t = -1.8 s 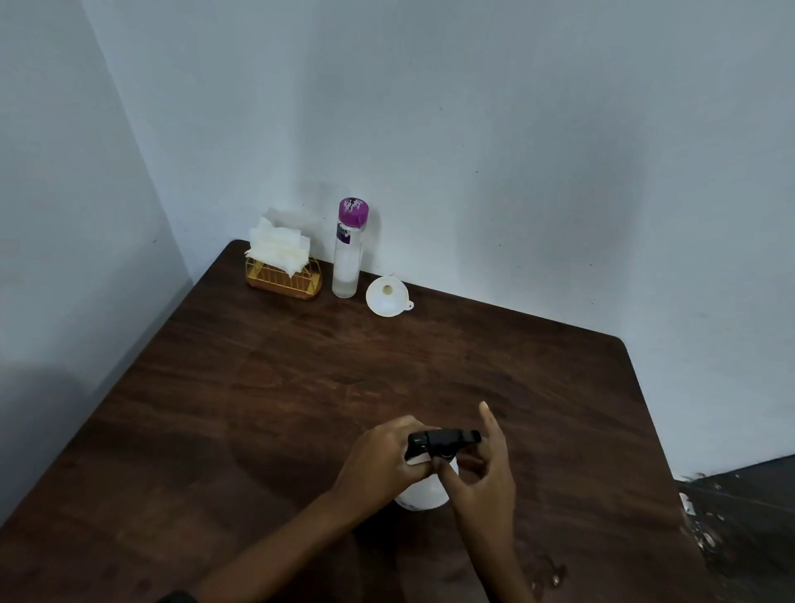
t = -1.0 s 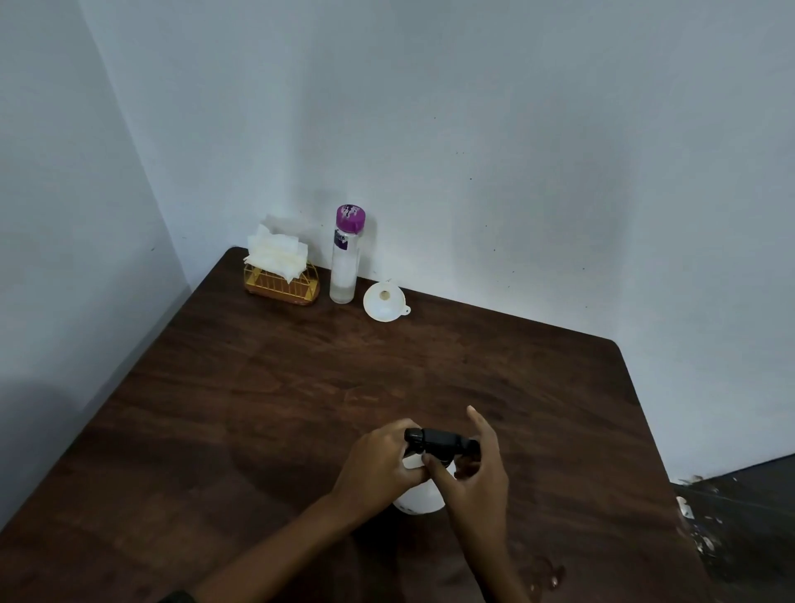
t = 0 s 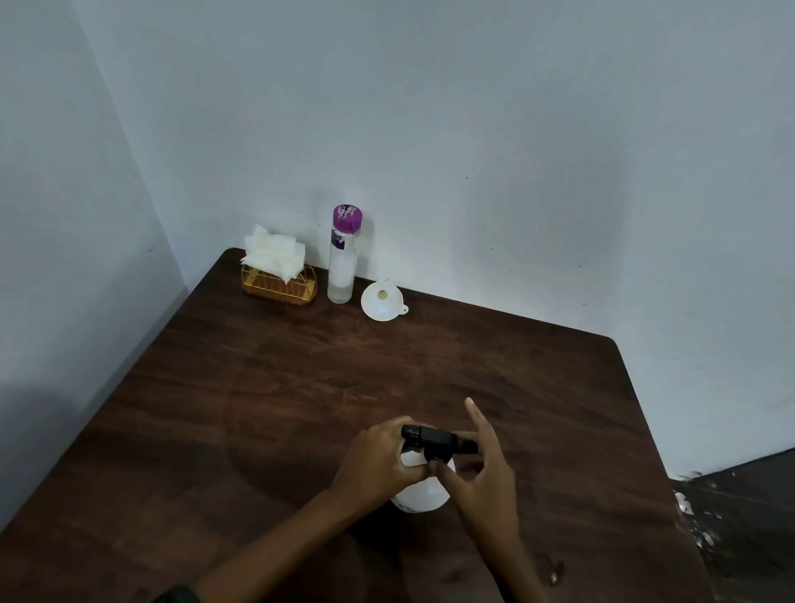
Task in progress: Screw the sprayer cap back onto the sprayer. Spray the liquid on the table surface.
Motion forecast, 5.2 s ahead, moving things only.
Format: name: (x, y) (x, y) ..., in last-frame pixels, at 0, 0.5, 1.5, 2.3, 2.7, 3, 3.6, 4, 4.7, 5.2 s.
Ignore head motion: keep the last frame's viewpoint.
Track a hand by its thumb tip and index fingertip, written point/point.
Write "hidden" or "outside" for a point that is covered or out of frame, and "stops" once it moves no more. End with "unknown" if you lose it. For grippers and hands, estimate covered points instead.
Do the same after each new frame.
white plastic spray bottle: (422, 492) (422, 491) (423, 493) (421, 497) (423, 496) (424, 497) (419, 500) (416, 493) (458, 539) (502, 587)
black trigger sprayer cap: (437, 441) (437, 440) (437, 440) (438, 445) (438, 446) (438, 445) (438, 445) (436, 444) (488, 420) (487, 450)
left hand: (440, 461)/(434, 435) (439, 460)/(428, 443) (436, 464)/(437, 440) (434, 467)/(428, 455) (443, 469)/(437, 449) (439, 466)/(432, 450) (426, 467)/(419, 460) (410, 510)/(408, 434) (456, 566)/(443, 479) (440, 546)/(440, 510)
right hand: (428, 462)/(463, 400) (429, 463)/(460, 398) (421, 465)/(438, 446) (414, 469)/(437, 450) (424, 472)/(428, 445) (423, 473)/(431, 447) (418, 466)/(434, 452) (418, 472)/(433, 448) (471, 424)/(456, 415) (465, 448)/(458, 458)

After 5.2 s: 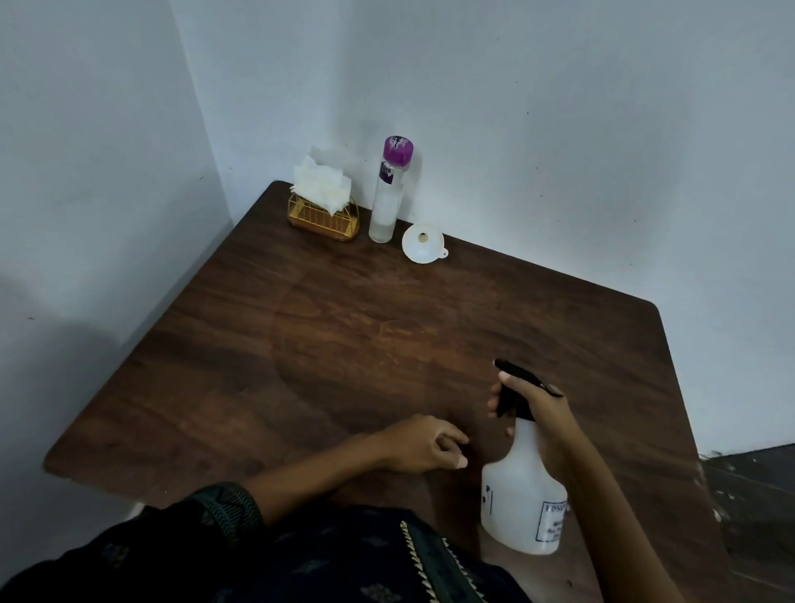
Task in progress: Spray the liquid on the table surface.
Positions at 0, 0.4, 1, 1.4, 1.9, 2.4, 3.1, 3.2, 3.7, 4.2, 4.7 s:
white plastic spray bottle: (523, 500) (532, 505) (545, 495) (554, 495) (553, 488) (530, 489) (482, 503) (477, 500) (471, 498) (480, 509) (492, 508)
black trigger sprayer cap: (520, 383) (520, 386) (536, 378) (557, 380) (555, 375) (522, 380) (492, 394) stops
left hand: (467, 459)/(468, 433) (460, 447)/(465, 428) (459, 436)/(465, 421) (434, 415)/(436, 384) (374, 427)/(377, 358) (417, 377)/(408, 356) (478, 356)/(475, 372) (477, 354)/(474, 371) (471, 364)/(485, 366) (469, 369)/(484, 376) (466, 370)/(483, 377)
right hand: (499, 378)/(491, 389) (498, 381)/(492, 386) (510, 369)/(508, 384) (534, 370)/(529, 386) (538, 363)/(529, 379) (518, 354)/(492, 374) (472, 368)/(454, 387) (467, 371)/(451, 390) (473, 369)/(457, 378) (469, 373)/(457, 396) (469, 373)/(458, 398)

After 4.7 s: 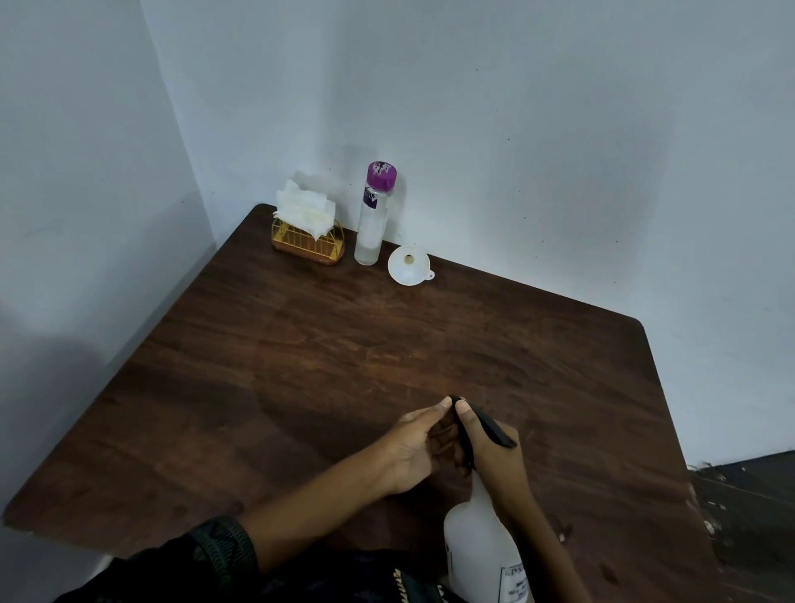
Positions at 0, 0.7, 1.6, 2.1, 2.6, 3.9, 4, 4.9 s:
white plastic spray bottle: (483, 551) (486, 547) (487, 540) (488, 536) (487, 535) (484, 533) (494, 483) (528, 515)
black trigger sprayer cap: (479, 424) (482, 422) (480, 417) (479, 415) (480, 412) (485, 413) (541, 386) (512, 398)
left hand: (454, 401)/(471, 407) (461, 396)/(470, 383) (461, 378)/(456, 397) (458, 386)/(466, 373) (460, 379)/(468, 369) (457, 380)/(465, 358) (434, 364)/(443, 350) (365, 430)/(345, 359)
right hand: (457, 405)/(446, 431) (479, 390)/(449, 430) (474, 385)/(439, 422) (476, 386)/(444, 424) (479, 381)/(443, 421) (491, 379)/(453, 411) (554, 358)/(513, 372) (499, 374)/(490, 405)

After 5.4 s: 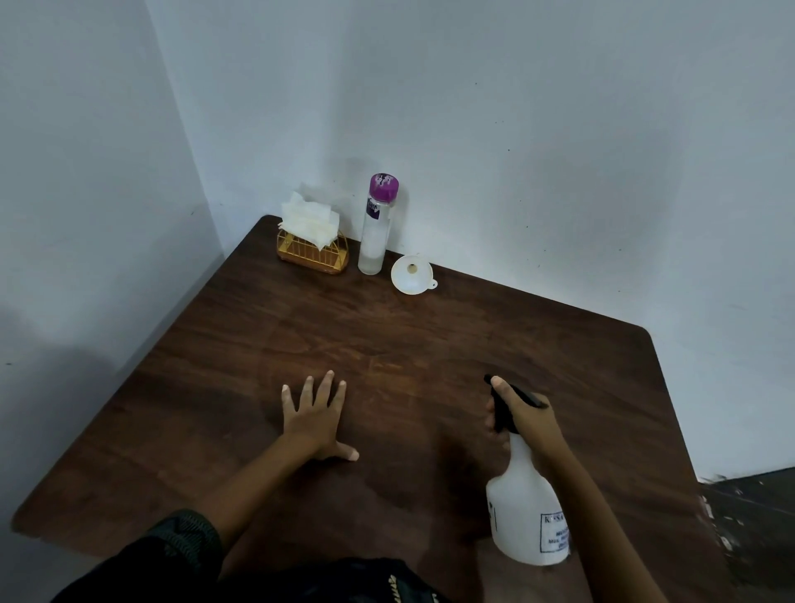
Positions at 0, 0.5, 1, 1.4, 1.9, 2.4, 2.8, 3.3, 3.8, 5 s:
white plastic spray bottle: (527, 513) (515, 493) (509, 477) (512, 485) (527, 494) (524, 492) (532, 496) (540, 506) (553, 513) (515, 303)
black trigger sprayer cap: (509, 397) (517, 382) (520, 372) (519, 377) (504, 384) (498, 386) (482, 398) (524, 393) (551, 401) (540, 251)
right hand: (493, 379)/(486, 406) (498, 374)/(487, 389) (501, 365)/(493, 375) (508, 360)/(496, 380) (496, 360)/(485, 388) (488, 359)/(475, 388) (464, 370)/(461, 409) (512, 370)/(502, 398) (546, 376)/(531, 405) (523, 262)/(531, 248)

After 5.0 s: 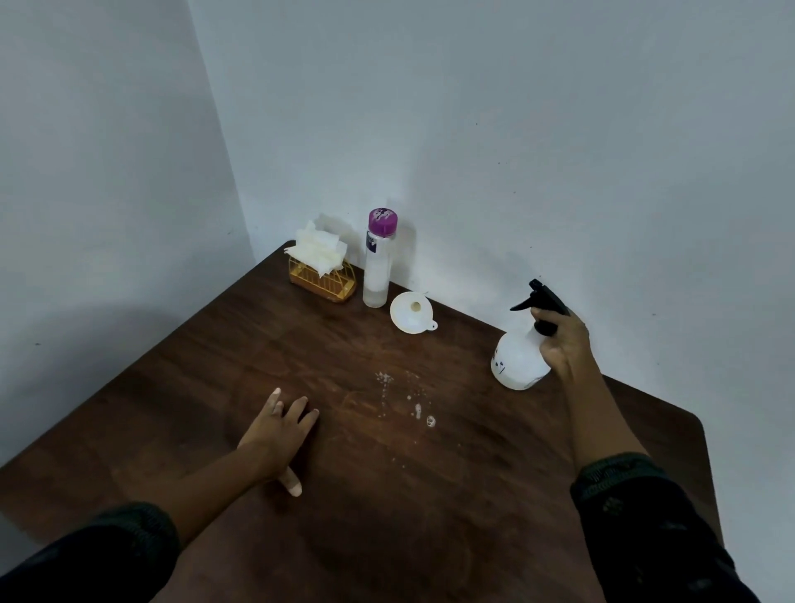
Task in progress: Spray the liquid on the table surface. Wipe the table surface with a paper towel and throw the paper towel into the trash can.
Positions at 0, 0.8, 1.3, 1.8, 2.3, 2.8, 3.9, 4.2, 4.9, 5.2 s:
white paper towel: (318, 250) (318, 250) (321, 250) (316, 246) (316, 238) (320, 343) (392, 452) (423, 469) (436, 416) (409, 453)
left hand: (300, 485)/(317, 397) (295, 369)/(305, 350) (299, 257)/(311, 242) (298, 229)/(298, 230) (303, 215)/(304, 214) (335, 314)/(339, 310) (375, 431)/(373, 428) (326, 404)/(329, 374) (306, 419)/(298, 363) (305, 419)/(298, 363)
right hand: (527, 313)/(538, 299) (498, 374)/(499, 364) (399, 390)/(393, 378) (399, 409)/(392, 398) (400, 423)/(392, 413) (326, 325)/(342, 306) (398, 442)/(400, 435) (439, 460)/(453, 444) (383, 408)/(434, 400) (355, 472)/(402, 444)

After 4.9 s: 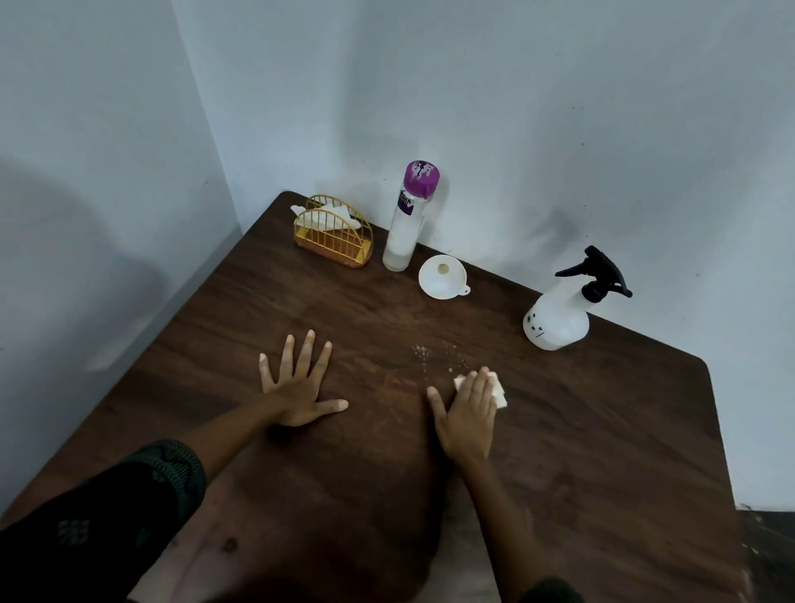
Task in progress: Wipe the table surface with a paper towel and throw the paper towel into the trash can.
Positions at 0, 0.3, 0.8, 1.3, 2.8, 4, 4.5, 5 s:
white paper towel: (482, 389) (462, 430) (433, 372) (476, 362) (450, 356) (415, 409) (450, 407) (503, 423)
left hand: (350, 405)/(327, 343) (349, 405)/(327, 343) (350, 405)/(328, 343) (350, 404)/(328, 343) (350, 405)/(328, 342) (286, 426)/(271, 334) stops
right hand: (429, 387)/(476, 371) (414, 457)/(449, 418) (386, 404)/(421, 359) (429, 374)/(467, 346) (403, 365)/(441, 339) (369, 445)/(405, 392) (398, 430)/(439, 388) (444, 427)/(493, 402)

